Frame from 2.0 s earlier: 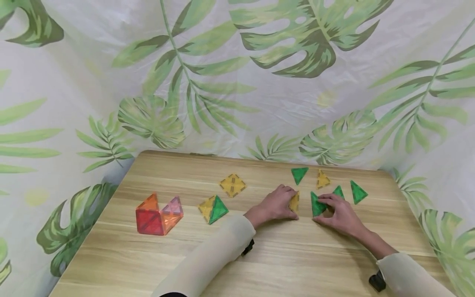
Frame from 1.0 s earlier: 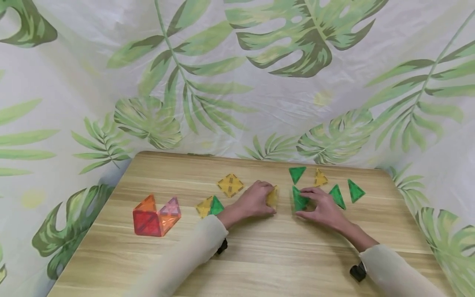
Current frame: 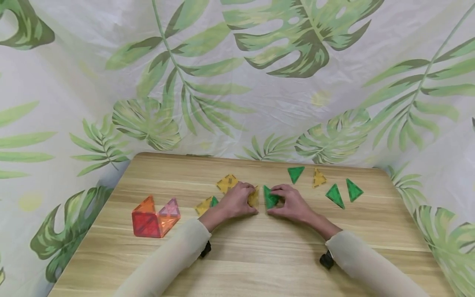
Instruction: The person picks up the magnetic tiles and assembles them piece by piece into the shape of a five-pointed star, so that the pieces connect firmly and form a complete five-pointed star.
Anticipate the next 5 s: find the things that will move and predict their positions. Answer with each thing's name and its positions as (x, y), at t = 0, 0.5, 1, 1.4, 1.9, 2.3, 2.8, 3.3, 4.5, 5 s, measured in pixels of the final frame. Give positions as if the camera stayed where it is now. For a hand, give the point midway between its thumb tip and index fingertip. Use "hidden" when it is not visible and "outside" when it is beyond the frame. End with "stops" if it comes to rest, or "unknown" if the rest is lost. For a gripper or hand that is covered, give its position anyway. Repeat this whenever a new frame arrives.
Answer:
green triangle tile: (335, 196) (335, 196) (335, 196) (335, 196) (335, 196) (335, 196) (336, 195) (330, 199) (318, 212) (320, 213)
green triangle tile: (353, 191) (353, 191) (353, 191) (353, 191) (353, 191) (353, 191) (353, 190) (353, 193) (344, 205) (342, 208)
left hand: (248, 199) (248, 200) (249, 199) (270, 197) (308, 204) (321, 208) (326, 213) (319, 217) (311, 211) (314, 214)
right hand: (259, 202) (255, 202) (258, 202) (289, 192) (327, 188) (335, 188) (339, 192) (339, 196) (331, 209) (330, 212)

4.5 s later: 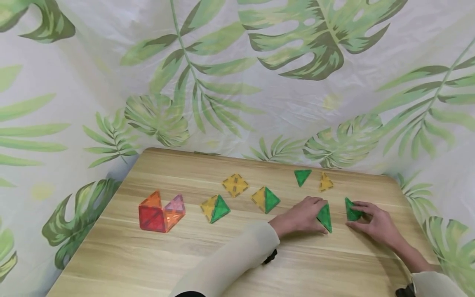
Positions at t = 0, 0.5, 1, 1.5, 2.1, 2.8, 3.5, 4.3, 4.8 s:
green triangle tile: (325, 216) (326, 218) (327, 219) (317, 215) (304, 214) (302, 214) stops
green triangle tile: (352, 211) (349, 213) (346, 214) (338, 214) (321, 213) (312, 214) stops
left hand: (317, 215) (320, 218) (320, 219) (311, 215) (298, 213) (296, 215) (293, 190) (293, 179) (293, 179)
right hand: (338, 214) (336, 217) (334, 218) (325, 218) (309, 216) (301, 218) (310, 201) (314, 185) (313, 186)

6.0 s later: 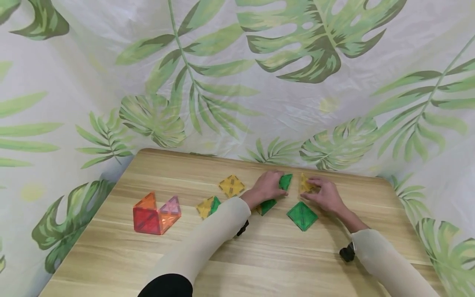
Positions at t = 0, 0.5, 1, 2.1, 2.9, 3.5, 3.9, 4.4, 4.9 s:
yellow triangle tile: (306, 185) (292, 187) (288, 186) hidden (288, 185) stops
red, orange and pink tile assembly: (156, 217) (156, 217) (156, 217) (156, 217) (156, 217) (156, 217) (159, 219) (163, 235) (179, 254)
left hand: (277, 183) (268, 185) (267, 188) (249, 181) (188, 189) (152, 205) (146, 212) (151, 223) (167, 238)
right hand: (294, 188) (282, 190) (278, 189) (260, 189) (189, 216) (162, 222) (164, 225) (172, 242) (192, 260)

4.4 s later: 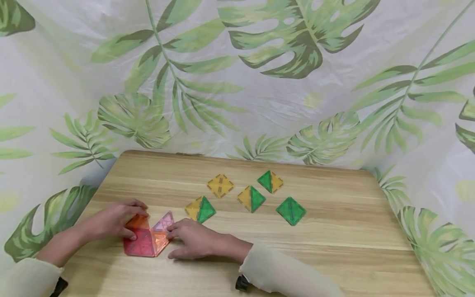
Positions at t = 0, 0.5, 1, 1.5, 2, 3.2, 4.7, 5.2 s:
red, orange and pink tile assembly: (149, 238) (166, 256) (199, 261) (231, 256) (244, 247) (244, 242) (245, 237) (245, 234)
left hand: (137, 227) (154, 242) (184, 249) (214, 243) (226, 233) (227, 228) (225, 228) (226, 224)
right hand: (160, 245) (180, 262) (212, 263) (241, 256) (252, 248) (248, 230) (250, 230) (252, 224)

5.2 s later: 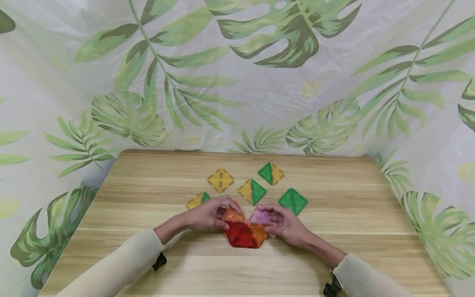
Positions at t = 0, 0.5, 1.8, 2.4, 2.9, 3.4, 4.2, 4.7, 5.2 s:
yellow triangle tile: (246, 191) (246, 191) (246, 191) (246, 191) (246, 192) (246, 192) (245, 199) (238, 202) (233, 213)
green triangle tile: (258, 191) (258, 191) (258, 191) (258, 191) (257, 192) (256, 192) (254, 198) (248, 201) (242, 211)
red, orange and pink tile assembly: (246, 229) (247, 232) (247, 238) stops
left hand: (227, 220) (229, 223) (231, 225) (231, 203) (235, 192) (236, 192) (234, 193) (226, 199) (220, 211)
right hand: (253, 219) (250, 219) (243, 229) (248, 207) (248, 194) (247, 193) (248, 193) (243, 195) (235, 203)

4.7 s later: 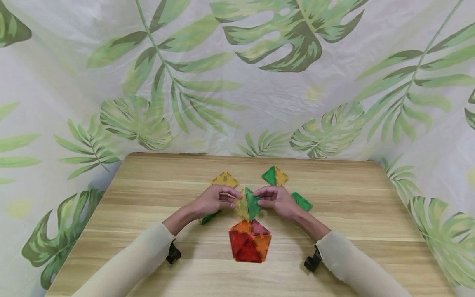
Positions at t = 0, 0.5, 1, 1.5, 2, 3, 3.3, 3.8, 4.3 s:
yellow triangle tile: (242, 205) (237, 216) (236, 219) (236, 221) stops
green triangle tile: (252, 204) (246, 214) (244, 216) (244, 218) (247, 223) stops
yellow and green tile diamond: (206, 216) (206, 216) (206, 216) (206, 216) (206, 216) (204, 208) (206, 208) stops
left hand: (230, 201) (224, 214) (223, 219) (221, 219) (199, 205) (186, 206) (189, 205) stops
right hand: (247, 198) (239, 206) (237, 209) (236, 209) (225, 199) (208, 207) stops

